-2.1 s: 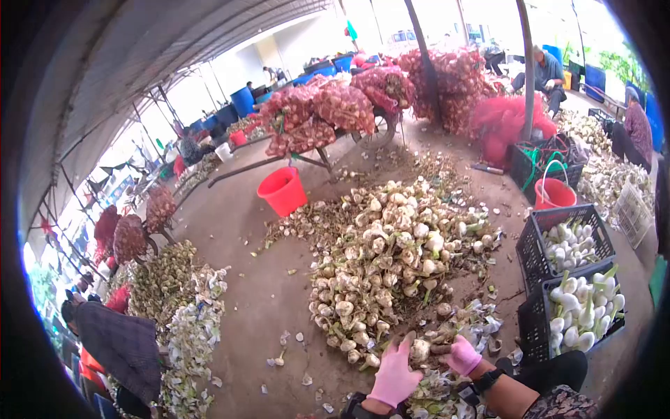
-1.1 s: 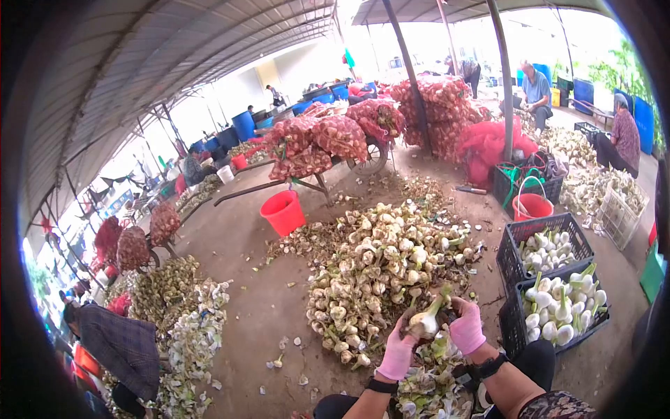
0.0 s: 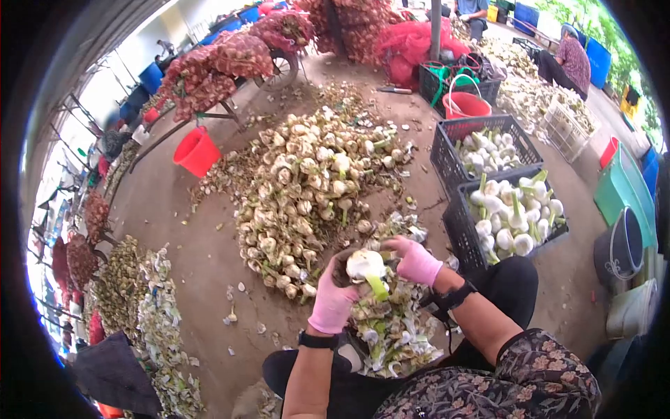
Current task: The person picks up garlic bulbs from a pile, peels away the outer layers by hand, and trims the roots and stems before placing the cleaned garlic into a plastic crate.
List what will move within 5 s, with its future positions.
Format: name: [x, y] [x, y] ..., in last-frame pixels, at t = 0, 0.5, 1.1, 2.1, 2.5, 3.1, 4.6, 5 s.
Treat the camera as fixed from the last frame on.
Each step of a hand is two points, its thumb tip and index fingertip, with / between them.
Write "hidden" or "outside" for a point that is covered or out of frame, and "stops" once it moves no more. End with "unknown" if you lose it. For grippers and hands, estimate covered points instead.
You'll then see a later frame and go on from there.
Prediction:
garlic bulb with long green stem: [364, 265] [358, 266] [367, 281] [418, 265] [541, 191] hidden hidden hidden
round garlic bulb: [364, 226] [364, 226] [364, 226] [364, 226] [364, 226] [364, 226] [363, 250] [364, 253]
left hand: [372, 285]/[358, 253] [358, 273]/[358, 256] [349, 289]/[362, 266] [426, 266]/[411, 246] [412, 272]/[409, 254] [383, 284]/[376, 251] [358, 275]/[339, 248] [360, 276]/[341, 252]
right hand: [394, 262]/[381, 247] [388, 272]/[380, 256] [409, 284]/[397, 277] [426, 283]/[413, 252] [532, 202]/[538, 195] [365, 229]/[361, 215] [356, 247]/[351, 248] [367, 256]/[366, 247]

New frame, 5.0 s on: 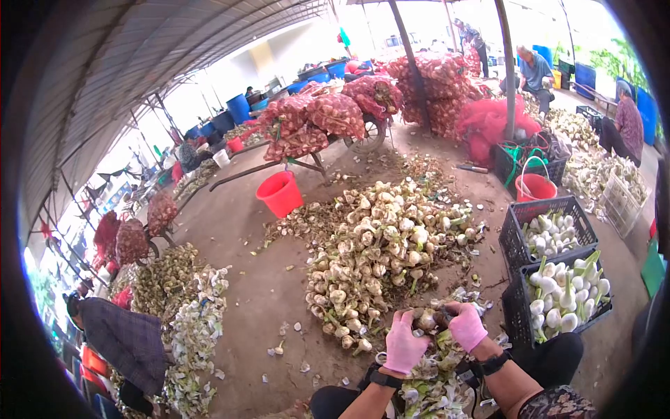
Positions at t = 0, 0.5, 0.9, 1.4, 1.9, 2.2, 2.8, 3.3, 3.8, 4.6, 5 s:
round garlic bulb: [427, 319] [421, 325] [420, 328] [417, 329] [420, 331] [423, 331] [429, 340] [426, 340] [428, 353] hidden hidden
small dark knife: hidden [450, 322] [448, 323] [446, 325] [456, 325] [453, 324] [454, 305] [453, 320] [447, 317] hidden hidden
left hand: [429, 335]/[418, 312] [435, 331]/[428, 311] [422, 331]/[428, 309] [439, 329]/[432, 304] [441, 333]/[431, 311] [446, 333]/[432, 314] [443, 342]/[437, 315] [443, 338]/[433, 314] [436, 341]/[433, 315] [437, 341]/[431, 321] [443, 347]/[441, 320]
right hand: [437, 320]/[437, 312] [449, 321]/[445, 314] [453, 316]/[448, 303] [452, 322]/[447, 311] [453, 323]/[448, 308] [454, 326]/[447, 315] [453, 305]/[456, 301] [456, 323]/[445, 314] [456, 316]/[448, 308] [511, 259]/[509, 254] [420, 306]/[418, 304]

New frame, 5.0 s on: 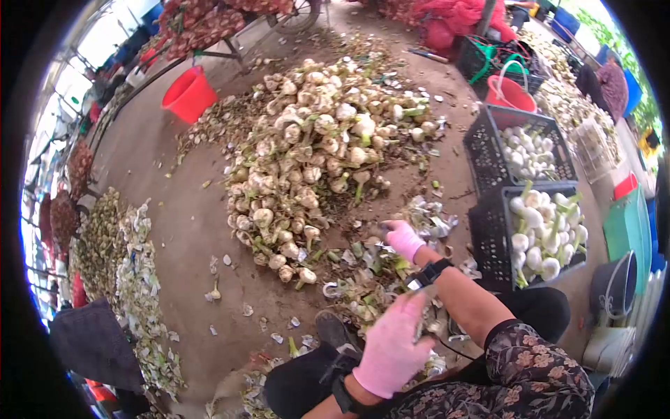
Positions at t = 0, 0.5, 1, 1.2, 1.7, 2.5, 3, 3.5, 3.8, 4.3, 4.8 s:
large garlic bulb with green stem: hidden [300, 225] [323, 292] [342, 307] [338, 304] [370, 323] [367, 319] [383, 341] [376, 315] [387, 327] [397, 341]
small dark knife: hidden hidden hidden hidden hidden hidden [404, 315] [411, 313] [416, 312] [417, 324] [422, 328]
left hand: [428, 333]/[424, 290] [353, 318]/[345, 274] [332, 313]/[306, 275] [348, 322]/[327, 288] [336, 325]/[321, 291] [384, 348]/[362, 300] [380, 341]/[364, 296] [361, 353]/[375, 305] [364, 333]/[366, 295] [368, 327]/[384, 302] [387, 349]/[397, 322]
right hand: [374, 232]/[371, 226] [308, 230]/[304, 221] [328, 267]/[321, 268] [340, 281]/[332, 265] [371, 295]/[359, 272] [401, 277]/[384, 250] [406, 316]/[390, 301] [410, 274]/[397, 265] [410, 314]/[393, 294] [414, 316]/[409, 305] [402, 302]/[400, 294]

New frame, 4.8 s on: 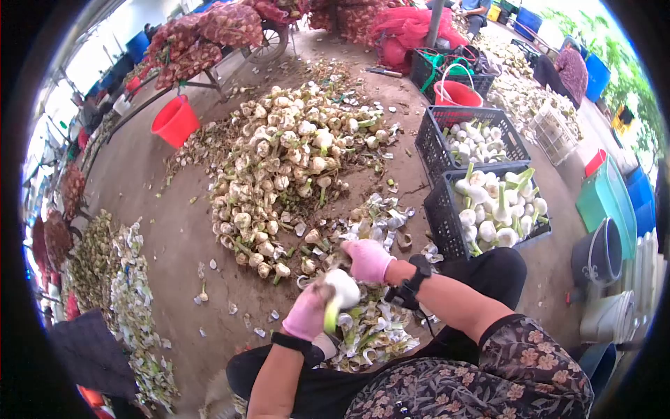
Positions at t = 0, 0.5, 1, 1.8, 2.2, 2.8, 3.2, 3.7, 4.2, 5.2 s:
large garlic bulb with green stem: [341, 288] [332, 273] [332, 276] [414, 234] [500, 198] hidden hidden hidden hidden hidden
small garlic bulb with thin stem: [309, 266] [309, 266] [309, 266] [309, 266] [309, 266] [306, 268] [304, 264] [320, 253] [321, 249] [333, 249]
small dark knife: [355, 268] [360, 272] [386, 262] [419, 248] hidden hidden hidden hidden [348, 248] [360, 250]
left hand: [331, 291]/[342, 274] [351, 288]/[334, 259] [347, 287]/[319, 245] [392, 275]/[381, 237] [286, 241]/[266, 219] [247, 248]/[237, 244] [309, 280]/[292, 249] [328, 269]/[313, 241] [310, 246]/[319, 233] [331, 262]/[325, 240]
right hand: [351, 266]/[349, 260] [350, 273]/[337, 249] [373, 257]/[360, 246] [412, 244]/[411, 217] [486, 210]/[497, 186] [311, 269]/[306, 261] [310, 251]/[311, 252] [327, 238]/[320, 236] [341, 245]/[335, 239] [362, 250]/[340, 231]

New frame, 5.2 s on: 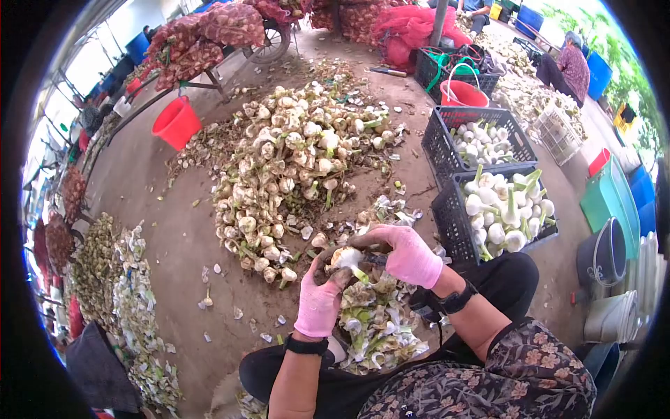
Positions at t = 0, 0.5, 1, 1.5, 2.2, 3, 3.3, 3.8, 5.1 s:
small garlic bulb with thin stem: [347, 259] [342, 261] [342, 255] [363, 276] [350, 269] [350, 272] [369, 289] [382, 247] hidden
garlic bulb with thick leafy stem: [319, 240] [319, 240] [319, 240] [319, 240] [319, 240] [319, 240] [319, 240] [319, 240] [328, 266]
small dark knife: [375, 259] [367, 259] [368, 259] [370, 246] [375, 271] [374, 277] hidden hidden hidden
left hand: [345, 271]/[338, 248] [339, 264]/[339, 253] [346, 263]/[338, 250] [348, 271]/[357, 261] [351, 275]/[352, 260] [359, 276]/[353, 261] [370, 301]/[364, 271] [340, 275]/[339, 260] [330, 290]/[324, 260]
right hand: [377, 259]/[354, 239] [373, 260]/[360, 250] [375, 262]/[361, 251] [382, 243]/[375, 234] [376, 266]/[368, 254] [384, 273]/[369, 262] [390, 248]/[374, 239] [381, 253]/[374, 236] [337, 261]/[330, 263]

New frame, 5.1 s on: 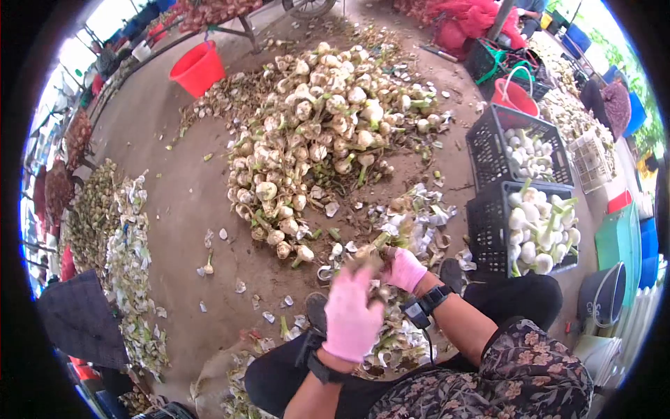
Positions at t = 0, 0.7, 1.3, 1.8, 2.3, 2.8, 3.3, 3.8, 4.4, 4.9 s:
garlic bulb with thick leafy stem: [361, 259] [407, 302] [398, 295] [421, 296] [406, 287] [405, 290] [423, 290] [428, 301] [423, 311] [429, 315]
small dark knife: hidden [420, 278] [431, 279] [440, 279] [437, 274] [436, 278] [434, 281] [432, 285] [446, 286] [431, 301]
left hand: [375, 299]/[375, 264] [394, 305]/[394, 275] [368, 278]/[388, 265] [429, 304]/[403, 254] [390, 282]/[398, 259] [390, 286]/[395, 262] [394, 279]/[400, 263] [408, 289]/[414, 271] [424, 313]/[410, 277] [430, 321]/[419, 288]
right hand: [375, 257]/[365, 256] [404, 277]/[403, 250] [422, 276]/[411, 253] [422, 272]/[414, 253] [421, 270]/[416, 259] [432, 254]/[429, 235] [440, 282]/[427, 254] [433, 278]/[428, 266] [448, 289]/[426, 272] [438, 292]/[427, 278]

